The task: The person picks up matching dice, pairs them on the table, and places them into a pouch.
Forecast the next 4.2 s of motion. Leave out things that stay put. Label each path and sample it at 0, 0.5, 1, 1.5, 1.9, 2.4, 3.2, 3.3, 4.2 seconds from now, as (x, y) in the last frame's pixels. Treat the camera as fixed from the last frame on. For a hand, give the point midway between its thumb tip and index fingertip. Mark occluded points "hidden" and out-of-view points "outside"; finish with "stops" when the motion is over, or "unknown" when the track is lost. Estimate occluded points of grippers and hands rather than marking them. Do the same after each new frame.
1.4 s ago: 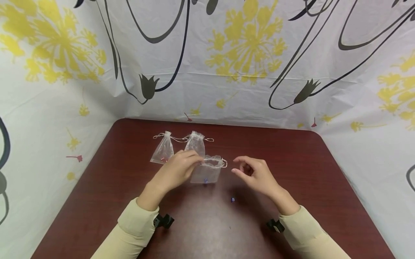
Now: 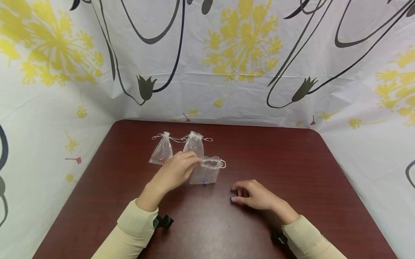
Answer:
sheer white drawstring pouch: (207, 171) (207, 172) (207, 173) (208, 172) (209, 170) (213, 169) (214, 167) (215, 168) (223, 164)
small blue die: (232, 199) (232, 199) (231, 200) (235, 177) (234, 158) (221, 155) hidden hidden hidden
left hand: (205, 164) (205, 165) (205, 165) (206, 165) (207, 162) (213, 160) (211, 155) (209, 152) (206, 153)
right hand: (235, 195) (237, 202) (235, 202) (238, 180) (237, 162) (224, 158) (229, 160) (231, 159) (252, 153)

